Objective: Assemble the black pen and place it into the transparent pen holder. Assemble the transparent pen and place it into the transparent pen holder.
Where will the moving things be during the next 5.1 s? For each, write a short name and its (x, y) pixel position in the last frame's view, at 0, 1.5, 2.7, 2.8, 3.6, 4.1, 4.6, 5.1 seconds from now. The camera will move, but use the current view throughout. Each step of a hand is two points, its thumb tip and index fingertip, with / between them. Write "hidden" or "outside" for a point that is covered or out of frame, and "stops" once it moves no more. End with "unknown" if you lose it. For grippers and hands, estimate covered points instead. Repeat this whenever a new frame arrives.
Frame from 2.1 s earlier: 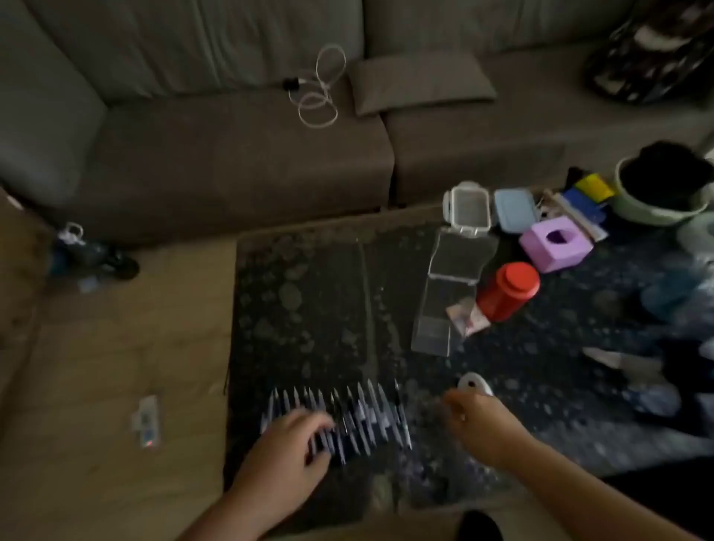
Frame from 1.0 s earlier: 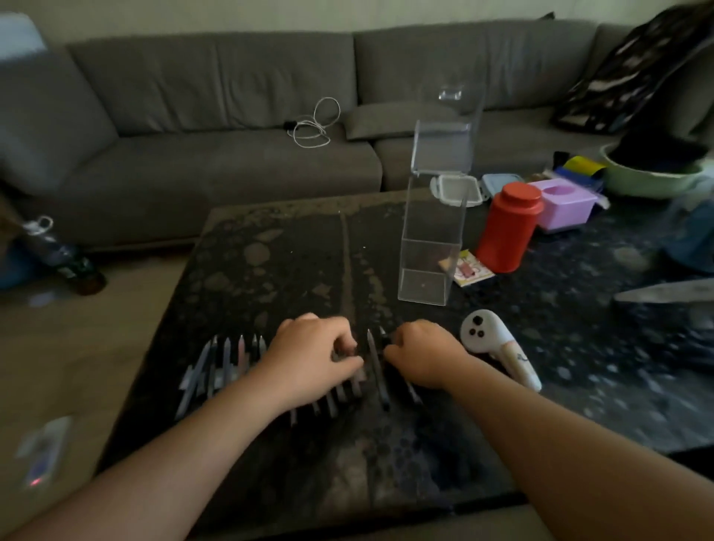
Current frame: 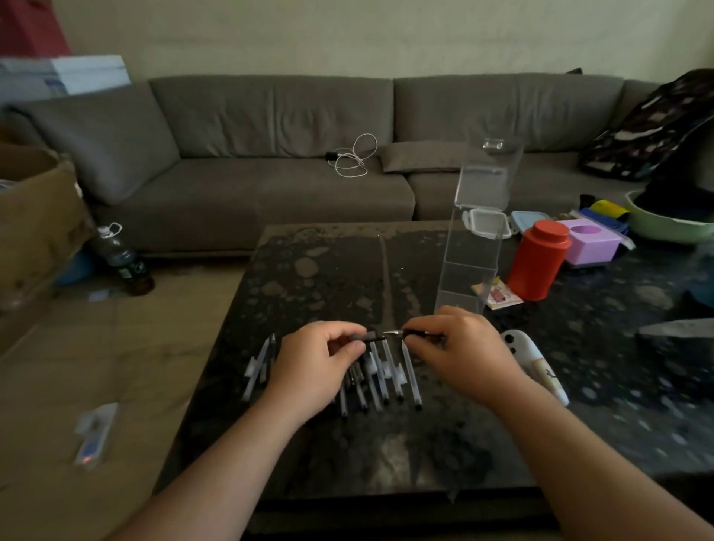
black pen: (419, 334) (443, 340) (420, 329) (419, 325) (452, 277) (456, 283) stops
black pen cap: (367, 336) (402, 338) (392, 326) (390, 321) (451, 257) (455, 261) stops
transparent pen: (412, 374) (412, 374) (412, 374) (412, 374) (412, 374) (412, 374) (419, 356) (425, 339)
left hand: (358, 338)/(363, 323) (393, 336)/(403, 331) (384, 327)/(392, 315) (387, 323)/(391, 305) (411, 357)/(419, 349) (415, 370)/(404, 351) (410, 347)/(409, 353) (356, 335)/(364, 345)
right hand: (407, 335)/(399, 325) (429, 340)/(427, 334) (401, 332)/(393, 321) (398, 326)/(392, 323) (466, 272)/(464, 254) (458, 293)/(453, 270) (404, 368)/(420, 357) (424, 349)/(431, 359)

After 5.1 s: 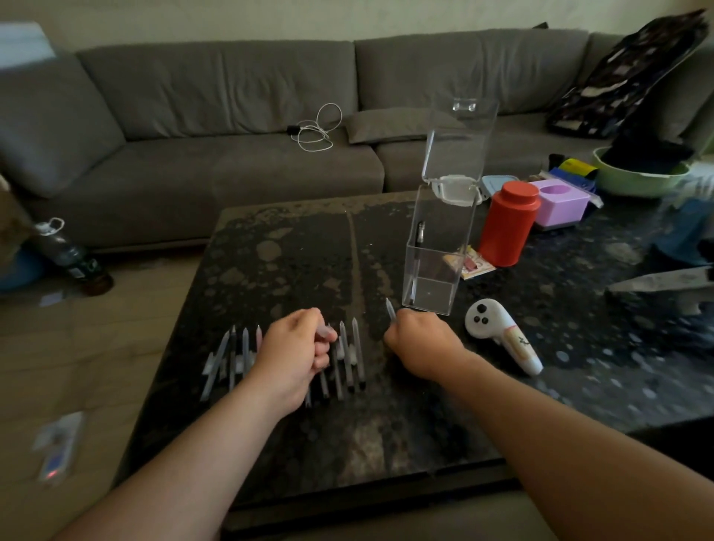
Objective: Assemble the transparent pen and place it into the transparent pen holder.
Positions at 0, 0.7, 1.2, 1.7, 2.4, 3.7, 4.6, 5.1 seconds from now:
transparent pen: (395, 317) (373, 307) (372, 308) (366, 308) (356, 304) (435, 242) (425, 277) (425, 277)
transparent pen cap: (325, 331) (321, 316) (321, 309) (334, 310) (326, 305) (429, 220) (414, 257) (414, 257)
transparent pen: (358, 354) (358, 354) (358, 354) (358, 354) (358, 354) (358, 354) (358, 354) (382, 342)
left hand: (319, 320)/(327, 331) (320, 314)/(323, 306) (322, 311)/(322, 299) (322, 311)/(326, 296) (310, 304)/(318, 296) (345, 320)/(354, 313) (359, 346)/(354, 331) (377, 363)/(377, 348)
right hand: (394, 327)/(401, 337) (365, 308)/(371, 307) (363, 307)/(369, 306) (366, 308)/(365, 308) (355, 302)/(350, 303) (428, 225)/(433, 228) (359, 352)/(344, 338) (379, 360)/(392, 336)

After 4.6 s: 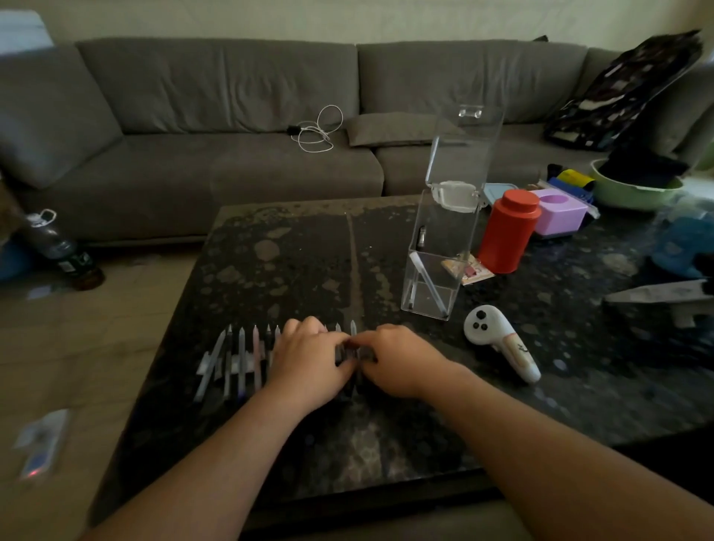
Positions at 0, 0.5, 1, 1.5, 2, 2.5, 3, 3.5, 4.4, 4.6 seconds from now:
transparent pen: (356, 351) (382, 346) (392, 326) (377, 318) (370, 317) (362, 323) (365, 331) (456, 228) (433, 277) (433, 277)
transparent pen cap: hidden hidden (341, 325) (338, 321) (342, 317) (337, 320) (393, 262) (452, 201) (418, 259) (418, 259)
left hand: (358, 349)/(353, 334) (376, 367)/(375, 351) (332, 318)/(339, 311) (328, 318)/(333, 310) (330, 309)/(339, 312) (324, 313)/(333, 315) (344, 322)/(350, 324) (345, 332)/(349, 332) (351, 349)/(344, 329) (347, 348)/(345, 328)
right hand: (358, 355)/(342, 340) (378, 364)/(391, 340) (389, 323)/(382, 320) (372, 315)/(368, 315) (365, 315)/(369, 318) (356, 319)/(361, 321) (349, 331)/(349, 329) (458, 208)/(457, 211) (357, 341)/(367, 333) (342, 364)/(366, 341)

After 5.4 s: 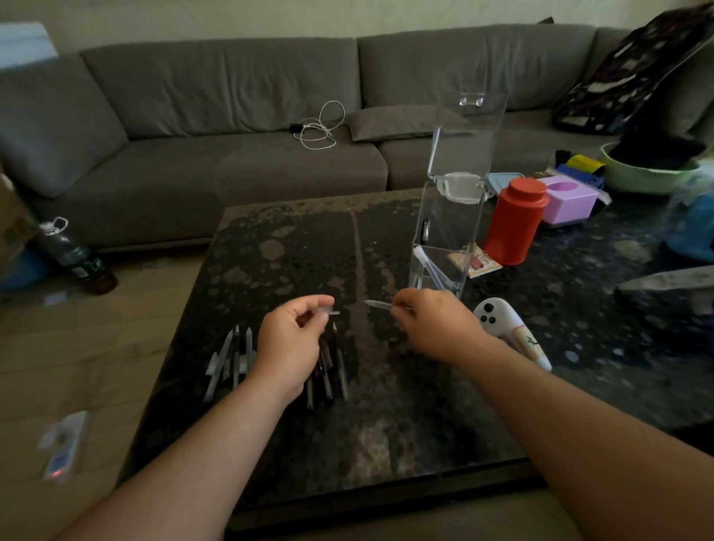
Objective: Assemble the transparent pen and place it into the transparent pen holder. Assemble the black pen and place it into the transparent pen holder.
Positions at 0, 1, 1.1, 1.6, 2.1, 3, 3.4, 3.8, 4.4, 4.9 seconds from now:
transparent pen: (395, 307) (371, 306) (367, 302) (368, 304) (423, 226) (430, 258) (433, 269) stops
transparent pen cap: (327, 311) (343, 307) (341, 303) (342, 304) (429, 190) (420, 252) stops
black pen: (340, 364) (340, 364) (340, 364) (340, 364) (340, 364) (340, 364) (355, 355) (380, 334) (378, 319) (372, 318)
left hand: (320, 312)/(334, 300) (331, 309)/(336, 300) (328, 304)/(333, 297) (328, 303)/(334, 297) (347, 308)/(347, 307) (333, 339)/(332, 325) (342, 359)/(327, 333) (349, 358)/(346, 347) (333, 325)/(336, 312) (333, 321)/(335, 299)
right hand: (394, 307)/(393, 310) (364, 305)/(369, 302) (360, 298)/(365, 297) (361, 299)/(364, 299) (423, 197)/(425, 202) (392, 292)/(381, 279) (339, 371)/(352, 338) (384, 348)/(392, 340) (384, 316)/(376, 316) (374, 314)/(369, 317)

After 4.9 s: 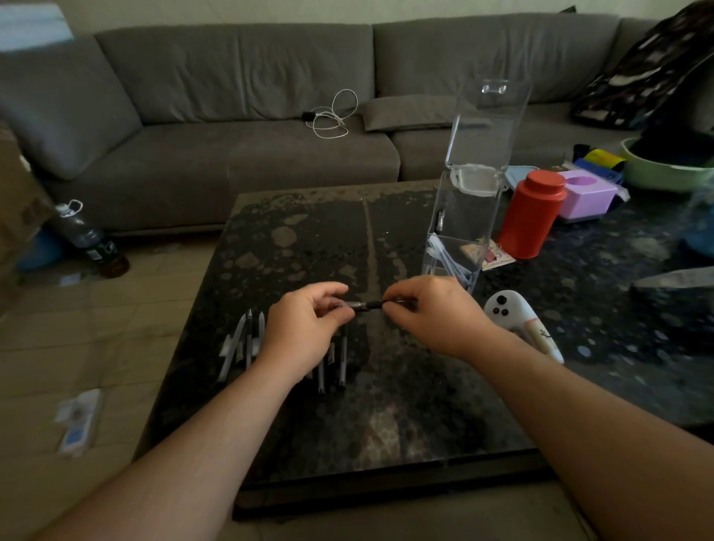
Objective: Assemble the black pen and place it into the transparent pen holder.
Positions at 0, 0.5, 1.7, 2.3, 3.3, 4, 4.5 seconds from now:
black pen: (388, 303) (377, 299) (475, 215) (449, 259) stops
black pen cap: (351, 305) (343, 295) (476, 189) (440, 235) stops
black pen: (343, 356) (343, 356) (343, 356) (343, 356) (373, 329) (392, 304) (388, 301)
black pen cap: hidden hidden hidden hidden (338, 347) (336, 305) (341, 306)
left hand: (346, 307)/(349, 286) (332, 296)/(337, 287) (349, 294)/(356, 291) (327, 314)/(333, 302) (349, 349)/(336, 343) (338, 308)/(336, 297) (347, 308)/(350, 295)
right hand: (387, 301)/(382, 304) (369, 298)/(368, 299) (480, 201)/(479, 189) (449, 239)/(445, 205) (381, 346)/(382, 334) (392, 300)/(395, 301) (383, 301)/(385, 297)

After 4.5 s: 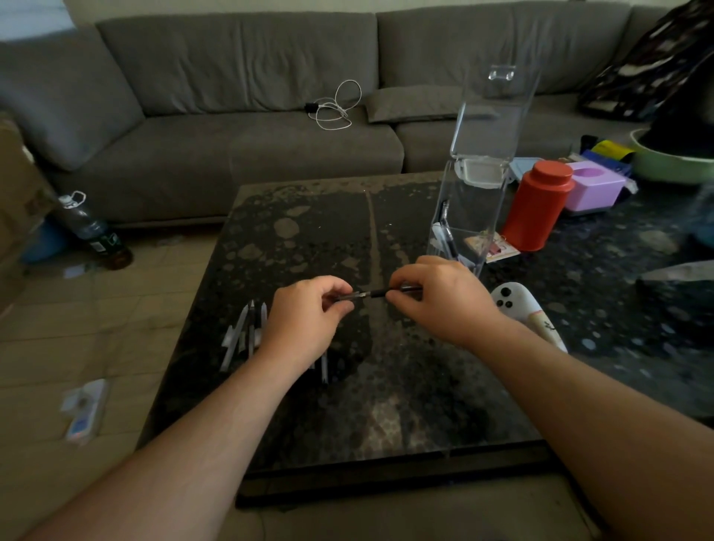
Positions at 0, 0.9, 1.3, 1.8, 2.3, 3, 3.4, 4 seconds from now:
black pen: (390, 291) (386, 297) (493, 193) (452, 255) stops
black pen cap: (344, 297) (357, 291) (502, 163) (440, 231) hidden hidden hidden hidden
black pen: (324, 366) (324, 366) (324, 366) (324, 366) (324, 366) (350, 323) (384, 327) (404, 281)
black pen cap: hidden hidden hidden hidden hidden hidden (332, 338) (332, 308)
left hand: (349, 299)/(352, 286) (364, 297)/(361, 279) (357, 286)/(355, 274) (322, 290)/(334, 288) (323, 326)/(317, 309) (335, 334)/(322, 324) (344, 339)/(327, 335) (342, 303)/(332, 298)
right hand: (386, 292)/(388, 288) (369, 302)/(366, 303) (497, 176)/(496, 158) (473, 229)/(469, 204) (348, 361)/(329, 347) (329, 352)/(332, 353) (377, 342)/(379, 324) (397, 297)/(390, 299)

